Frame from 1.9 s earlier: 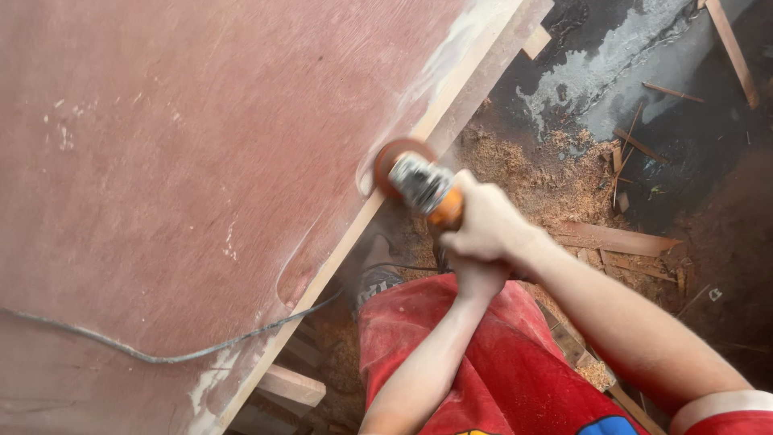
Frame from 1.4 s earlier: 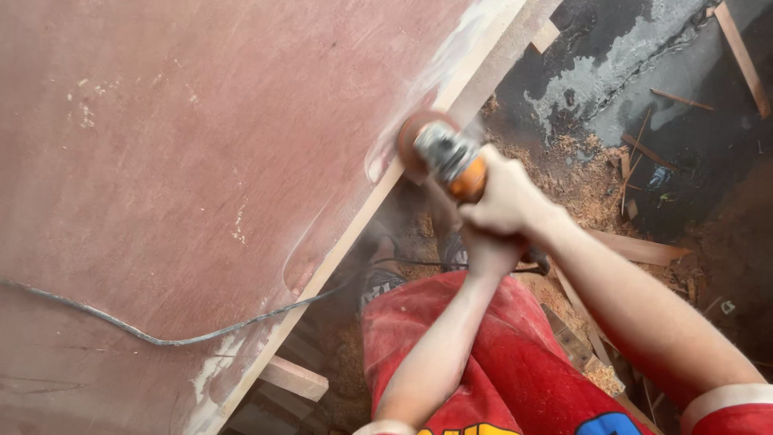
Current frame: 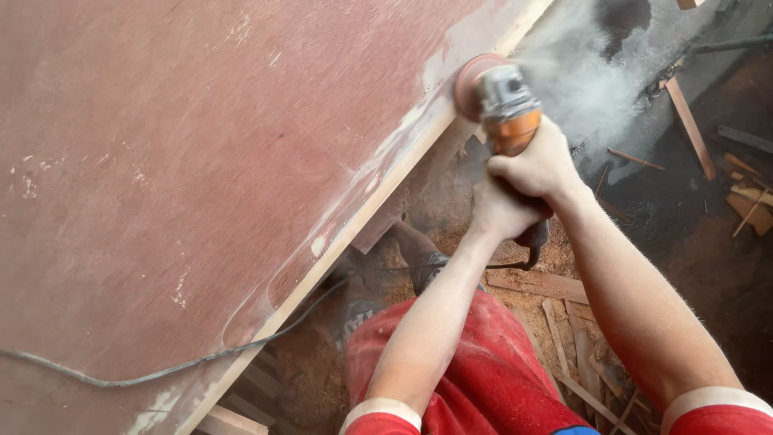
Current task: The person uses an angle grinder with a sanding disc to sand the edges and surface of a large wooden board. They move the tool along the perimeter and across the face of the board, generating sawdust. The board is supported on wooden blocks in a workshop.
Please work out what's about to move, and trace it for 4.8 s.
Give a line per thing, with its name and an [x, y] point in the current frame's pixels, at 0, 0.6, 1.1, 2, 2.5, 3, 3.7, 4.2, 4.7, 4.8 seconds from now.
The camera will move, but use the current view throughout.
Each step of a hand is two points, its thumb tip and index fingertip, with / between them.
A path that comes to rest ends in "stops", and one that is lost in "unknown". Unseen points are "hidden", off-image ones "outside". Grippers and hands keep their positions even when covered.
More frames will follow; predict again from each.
orange angle grinder with sanding disc: [510, 118] [390, 230] [431, 200] [436, 195] [477, 151] [515, 122] [461, 181] [425, 216] [427, 208] [455, 180]
left hand: [550, 203]/[524, 179] [449, 290]/[428, 265] [495, 258]/[476, 234] [504, 244]/[486, 221] [536, 215]/[515, 191] [557, 202]/[533, 179] [531, 211]/[515, 189] [499, 251]/[478, 225] [507, 237]/[498, 217] [521, 223]/[506, 202]
right hand: [493, 161]/[506, 128] [387, 269]/[402, 228] [427, 241]/[440, 198] [444, 224]/[455, 185] [474, 188]/[487, 145] [500, 162]/[515, 124] [471, 208]/[476, 168] [435, 246]/[442, 206] [440, 241]/[447, 201] [462, 215]/[470, 173]

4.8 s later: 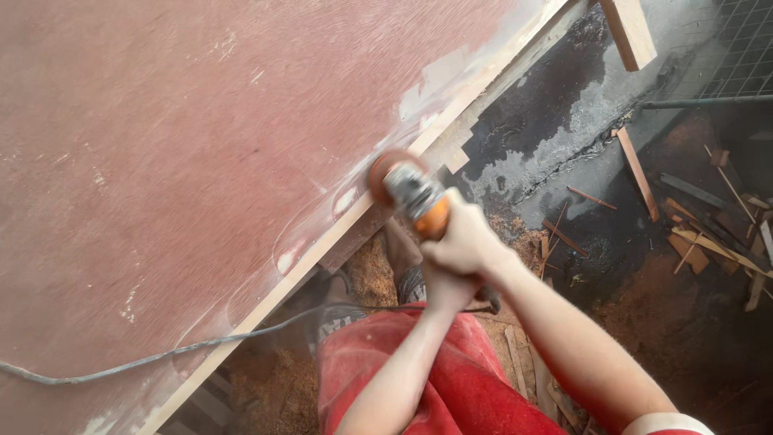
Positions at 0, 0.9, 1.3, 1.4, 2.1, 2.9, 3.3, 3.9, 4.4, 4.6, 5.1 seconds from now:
orange angle grinder with sanding disc: [425, 207] [478, 161] [554, 74] [561, 67] [495, 132] outside [573, 50] [512, 122] [618, 15] outside [596, 18]
left hand: [485, 252]/[472, 231] [530, 227]/[511, 205] [593, 157]/[560, 134] [592, 153]/[558, 131] [541, 204]/[520, 185] [701, 48]/[634, 29] [614, 124]/[548, 84] [593, 161]/[519, 136] [696, 69]/[616, 51] [723, 47]/[650, 17] [656, 91]/[577, 63]
right hand: [430, 240]/[439, 202] [476, 198]/[487, 160] [541, 114]/[556, 82] [544, 106]/[559, 76] [502, 160]/[518, 130] [644, 1]/outside [557, 87]/[560, 57] [516, 130]/[508, 130] [622, 24]/[607, 34] outside [601, 18]/[580, 33]

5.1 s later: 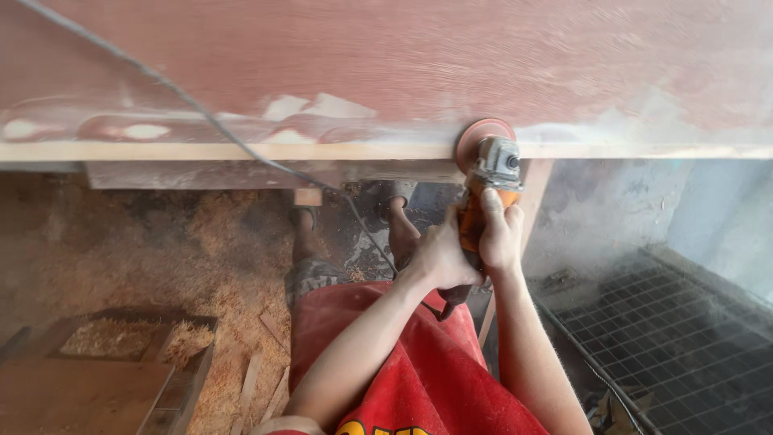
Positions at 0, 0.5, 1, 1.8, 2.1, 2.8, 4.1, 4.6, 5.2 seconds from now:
orange angle grinder with sanding disc: [493, 190] [372, 190] [389, 189] [572, 200] [551, 192] [398, 191] [513, 202] [629, 203] [548, 198]
left hand: [481, 279]/[461, 208] [398, 276]/[363, 210] [416, 277]/[387, 207] [546, 285]/[534, 220] [521, 277]/[513, 215] [426, 274]/[391, 205] [527, 276]/[504, 222] [611, 279]/[595, 221] [458, 207]/[421, 197]
right hand: [493, 192]/[479, 189] [367, 200]/[368, 198] [388, 200]/[390, 202] [582, 200]/[558, 197] [560, 193]/[538, 191] [392, 204]/[395, 197] [504, 211]/[499, 208] [634, 205]/[611, 204] [566, 188]/[544, 181]

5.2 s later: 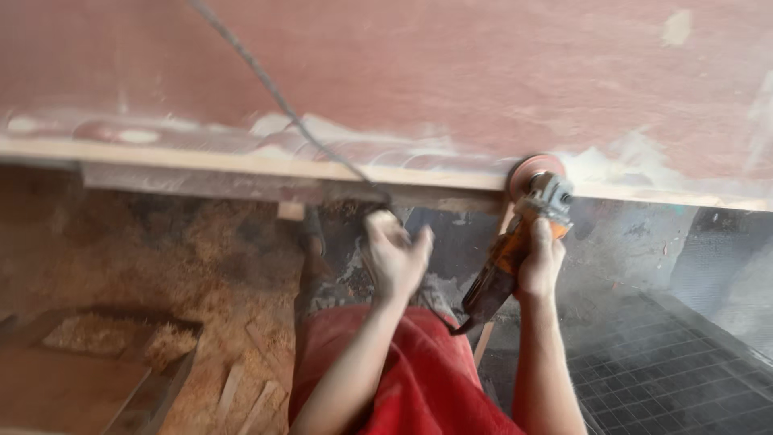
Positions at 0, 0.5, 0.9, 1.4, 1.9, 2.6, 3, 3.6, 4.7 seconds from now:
orange angle grinder with sanding disc: [527, 230] [424, 220] [425, 228] [196, 208] [357, 225] [536, 237] [395, 212] [407, 213] [572, 244]
dusty black power cord: [332, 155] [332, 155] [197, 169] outside [24, 270] [206, 163] [284, 158] stops
left hand: [436, 231]/[402, 218] [288, 175]/[288, 191] [206, 187]/[198, 174] outside outside/[9, 257] [275, 191]/[233, 172] [426, 295]/[404, 233] [448, 276]/[432, 239] [560, 322]/[544, 259]
right hand: [543, 221]/[524, 213] [436, 206]/[427, 200] [433, 211]/[429, 203] [174, 211]/[204, 205] [348, 221]/[347, 226] [540, 233]/[522, 231] [389, 224]/[399, 216] [405, 227]/[419, 220] [569, 247]/[558, 243]

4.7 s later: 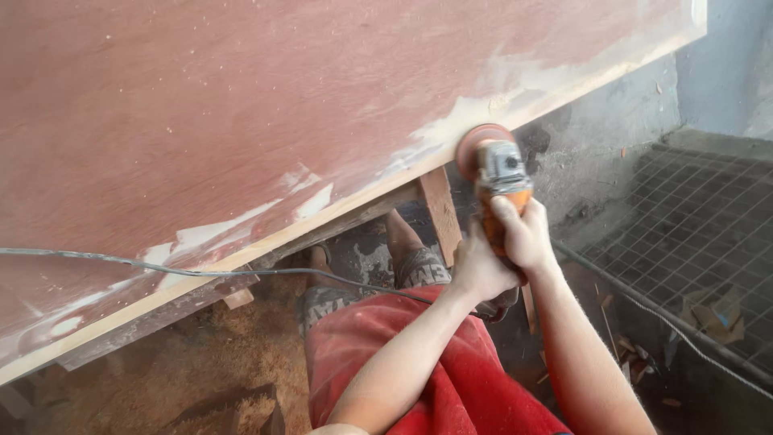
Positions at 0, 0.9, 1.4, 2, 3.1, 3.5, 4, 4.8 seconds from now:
orange angle grinder with sanding disc: [504, 193] [393, 223] [460, 206] [454, 210] [600, 134] [470, 190] [511, 180] [700, 94]
left hand: [526, 275]/[488, 218] [442, 284]/[400, 237] [480, 279]/[445, 226] [497, 277]/[465, 231] [594, 218]/[560, 161] [495, 267]/[454, 209] [555, 246]/[510, 201] [704, 177]/[655, 123]
right hand: [499, 201]/[493, 197] [385, 244]/[393, 225] [446, 216]/[443, 207] [449, 222]/[453, 205] [603, 132]/[582, 133] [462, 200]/[461, 188] [506, 190]/[505, 181] [703, 92]/[677, 98]

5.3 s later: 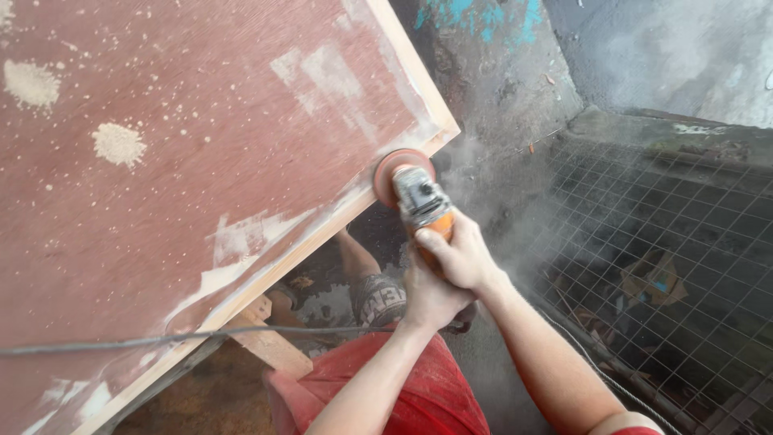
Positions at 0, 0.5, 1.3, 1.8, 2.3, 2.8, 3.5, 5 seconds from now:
orange angle grinder with sanding disc: [426, 215] [422, 216] [485, 175] [475, 184] [500, 245] [460, 363] [299, 352] [474, 192]
dusty black power cord: [223, 331] [223, 331] [223, 331] [223, 331] [223, 331] outside outside [188, 337]
left hand: [481, 281]/[430, 225] [490, 274]/[436, 221] [511, 255]/[465, 203] [505, 259]/[464, 204] [472, 337]/[449, 276] outside [142, 413]/[107, 406] [243, 309]/[225, 278]
right hand: [423, 230]/[427, 213] [427, 230]/[431, 210] [474, 186]/[467, 180] [469, 196]/[463, 190] [490, 266]/[482, 230] [474, 378]/[453, 331] [301, 374]/[313, 320] [452, 213]/[503, 175]

